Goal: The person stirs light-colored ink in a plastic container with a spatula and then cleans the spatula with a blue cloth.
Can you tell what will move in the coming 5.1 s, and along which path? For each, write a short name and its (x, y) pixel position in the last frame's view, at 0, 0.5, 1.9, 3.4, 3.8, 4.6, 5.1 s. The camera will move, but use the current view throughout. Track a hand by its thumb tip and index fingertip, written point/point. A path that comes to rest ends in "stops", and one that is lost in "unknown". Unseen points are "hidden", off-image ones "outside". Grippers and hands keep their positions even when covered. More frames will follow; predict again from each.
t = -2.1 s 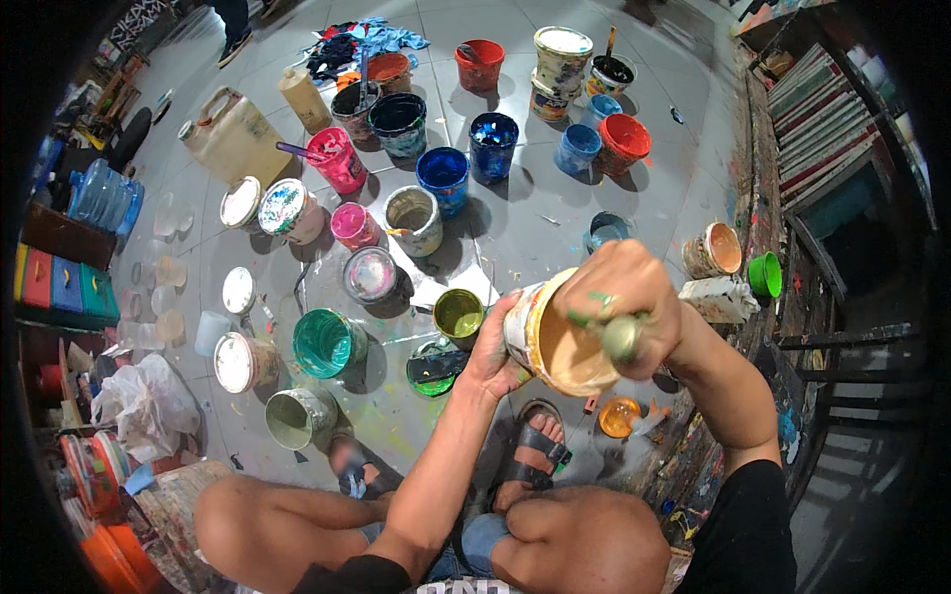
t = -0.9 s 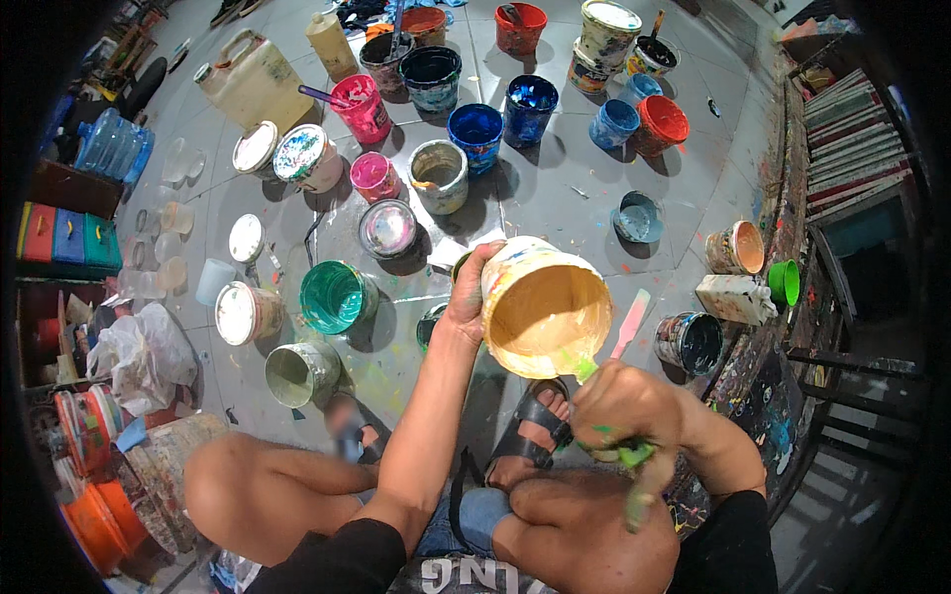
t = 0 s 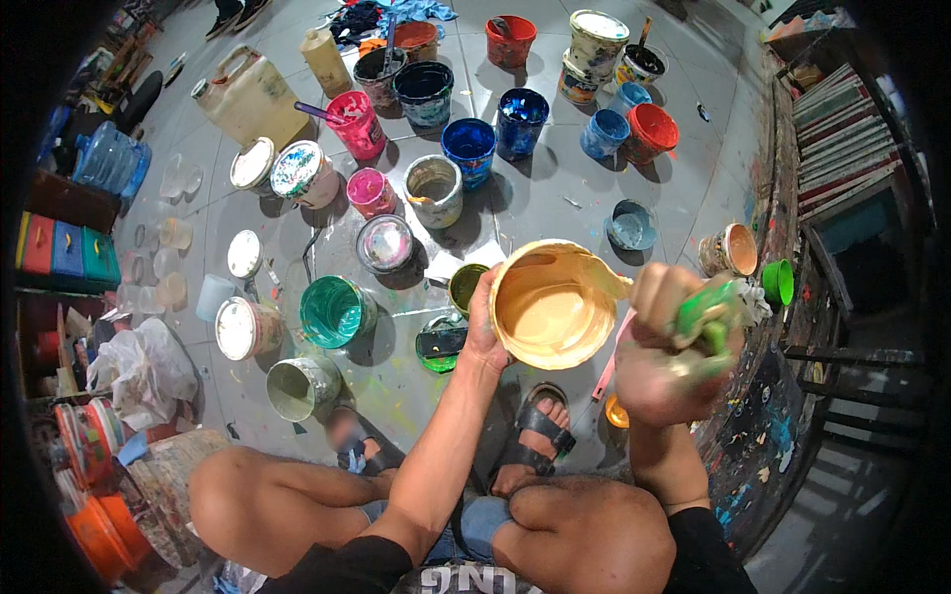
white plastic tub of cream-colored ink: (553, 304) (547, 301) (525, 290) (522, 272) (491, 260) (509, 257) (495, 246)
green ink-coated spatula: (633, 294) (583, 329) (567, 344) (595, 293) (591, 298) (549, 274) (580, 325)
left hand: (497, 268)/(542, 259) (490, 266)/(536, 261) (476, 252)/(521, 251) (449, 241)/(489, 227) (417, 242)/(461, 223) (444, 255)/(483, 231) (426, 240)/(463, 219)
right hand: (715, 317)/(679, 325) (598, 329)/(599, 352) (639, 320)/(629, 351) (623, 325)/(635, 294) (649, 342)/(646, 305) (571, 336)/(591, 325) (620, 378)/(629, 365)

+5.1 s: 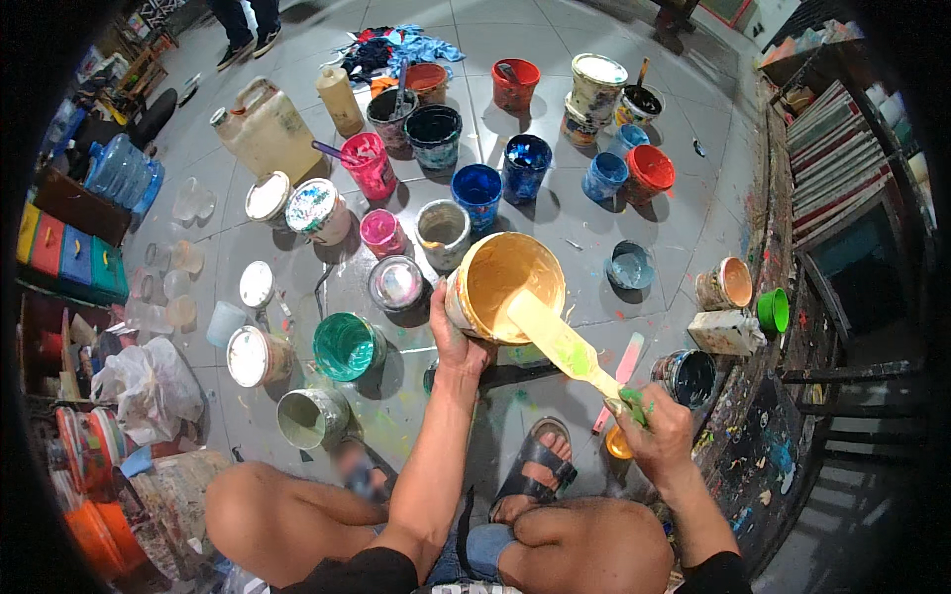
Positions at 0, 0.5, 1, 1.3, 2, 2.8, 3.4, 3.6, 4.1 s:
white plastic tub of cream-colored ink: (504, 290) (496, 296) (513, 307) (488, 297) (513, 311) (541, 302) (537, 301) (524, 302) (515, 323)
green ink-coated spatula: (582, 364) (622, 378) (559, 337) (553, 359) (580, 356) (628, 275) (621, 266) (621, 283) (603, 362)
left hand: (440, 283)/(474, 263) (431, 283)/(465, 263) (445, 289)/(484, 274) (428, 293)/(461, 269) (445, 291)/(481, 274) (488, 285)/(531, 282) (483, 299)/(498, 269) (476, 308)/(481, 269) (466, 317)/(485, 270)
right hand: (620, 412)/(628, 400) (676, 421)/(682, 401) (598, 387)/(594, 392) (596, 392)/(594, 397) (630, 388)/(629, 398) (705, 272)/(709, 264) (689, 280)/(694, 279) (684, 307)/(689, 302) (643, 377)/(667, 385)

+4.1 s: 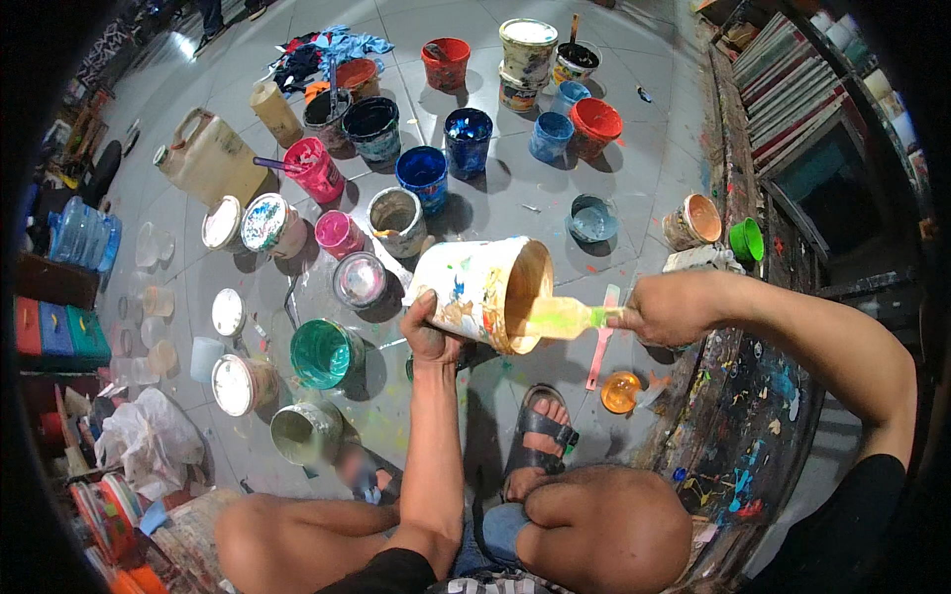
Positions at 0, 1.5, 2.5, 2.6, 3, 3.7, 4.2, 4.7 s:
white plastic tub of cream-colored ink: (480, 294) (502, 284) (527, 278) (515, 288) (537, 296) (520, 304) (521, 296) (544, 276)
green ink-coated spatula: (576, 316) (532, 324) (604, 254) (602, 291) (592, 294) (555, 333) (534, 327) (571, 248)
left hand: (429, 297)/(441, 247) (437, 290)/(469, 260) (462, 272)/(478, 242) (455, 275)/(474, 242) (472, 281)/(509, 263) (450, 291)/(483, 263) (454, 289)/(491, 265) (473, 271)/(514, 244)
right hand: (620, 323)/(648, 328) (562, 338)/(586, 374) (644, 269)/(657, 268) (628, 302)/(649, 302) (655, 314)/(654, 302) (585, 344)/(610, 362) (592, 333)/(596, 329) (615, 278)/(617, 271)

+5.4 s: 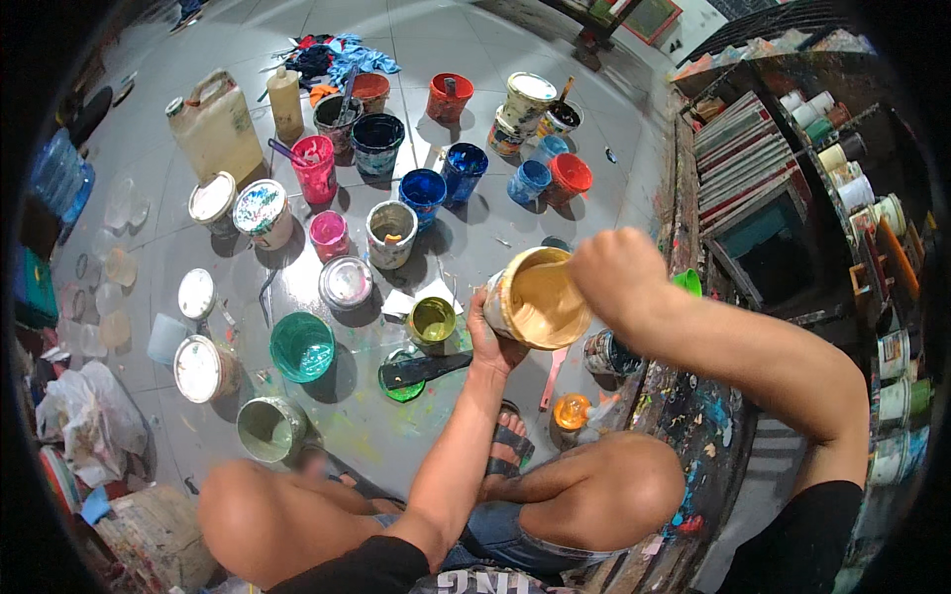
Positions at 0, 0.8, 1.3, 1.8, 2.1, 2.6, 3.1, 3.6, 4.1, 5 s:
white plastic tub of cream-colored ink: (538, 298) (532, 299) (521, 302) (528, 319) (544, 325) (509, 309) (516, 311) (519, 312) (522, 300) (510, 294)
green ink-coated spatula: (560, 264) (571, 335) (566, 276) (572, 307) (581, 299) (549, 344) (541, 285) (555, 335) (572, 292) (556, 336)
left hand: (478, 289)/(515, 273) (474, 288)/(507, 274) (461, 287)/(494, 270) (473, 293)/(506, 278) (482, 300)/(515, 289) (456, 295)/(490, 283) (466, 300)/(502, 283) (478, 299)/(513, 286) (481, 291)/(525, 280) (452, 273)/(482, 254)
right hand: (595, 296)/(594, 292) (610, 329)/(608, 324) (591, 294)/(596, 295) (611, 327)/(610, 326) (608, 313)/(610, 308) (593, 338)/(593, 333) (576, 323)/(578, 321) (591, 333)/(594, 332) (631, 299)/(638, 301) (577, 338)/(605, 369)

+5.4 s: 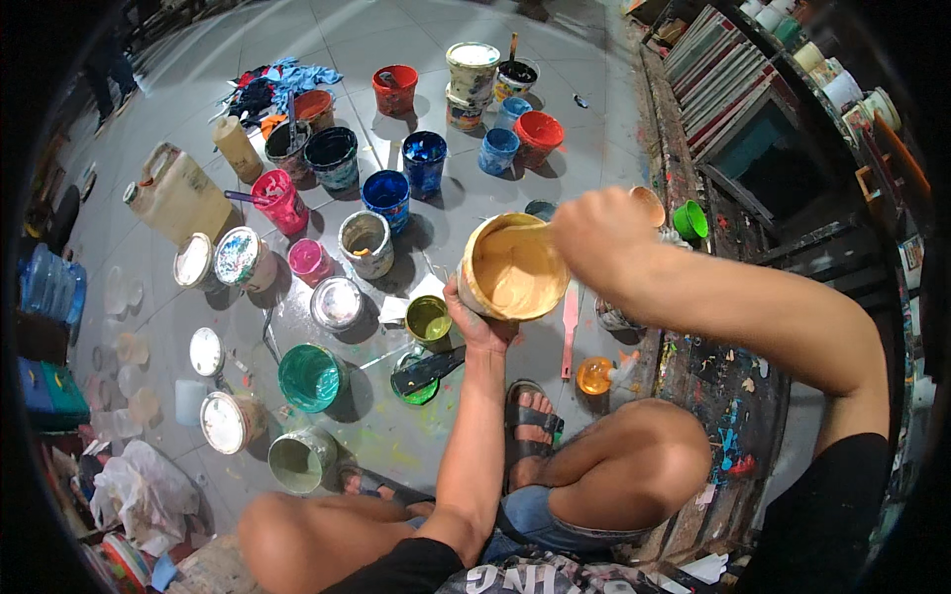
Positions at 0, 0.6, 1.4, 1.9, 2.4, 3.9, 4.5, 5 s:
white plastic tub of cream-colored ink: (513, 267) (498, 269) (457, 250) (463, 250) (461, 250) (439, 263) (484, 267) (448, 256)
green ink-coated spatula: (538, 227) (539, 283) (541, 261) (605, 222) (500, 266) (562, 315) (515, 234) (532, 306)
left hand: (452, 275)/(483, 248) (443, 282)/(477, 253) (410, 277)/(443, 244) (415, 276)/(449, 241) (408, 280)/(435, 246) (396, 291)/(417, 257) (435, 290)/(463, 259) (397, 282)/(421, 249)
right hand: (582, 253)/(585, 250) (597, 276)/(599, 272) (626, 277)/(630, 268) (695, 242)/(678, 207) (548, 304)/(563, 345) (614, 328)/(621, 365) (562, 272)/(556, 293) (580, 332)/(583, 333)

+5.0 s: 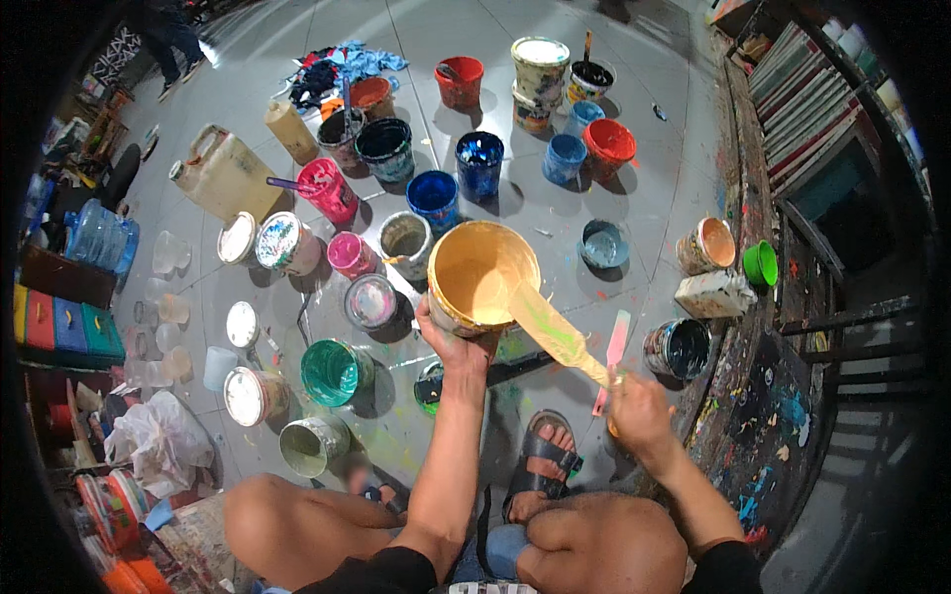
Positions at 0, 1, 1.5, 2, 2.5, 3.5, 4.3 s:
white plastic tub of cream-colored ink: (481, 278) (560, 298) (536, 290) stops
green ink-coated spatula: (566, 343) (674, 356) (625, 336) (652, 241) (674, 237) (640, 273) (554, 247)
turquoise blue cloth: hidden hidden hidden hidden outside (305, 534) (182, 533)
left hand: (425, 296)/(457, 263) (517, 277)/(549, 294) (552, 338)/(556, 339) (191, 353)/(208, 345) (233, 536)/(239, 533) (311, 535)/(304, 534) unknown
right hand: (611, 382)/(616, 382) (671, 392)/(673, 389) (625, 345)/(635, 328) (650, 286)/(633, 283) (670, 277)/(658, 273) (645, 301)/(629, 314) (571, 280)/(552, 282)

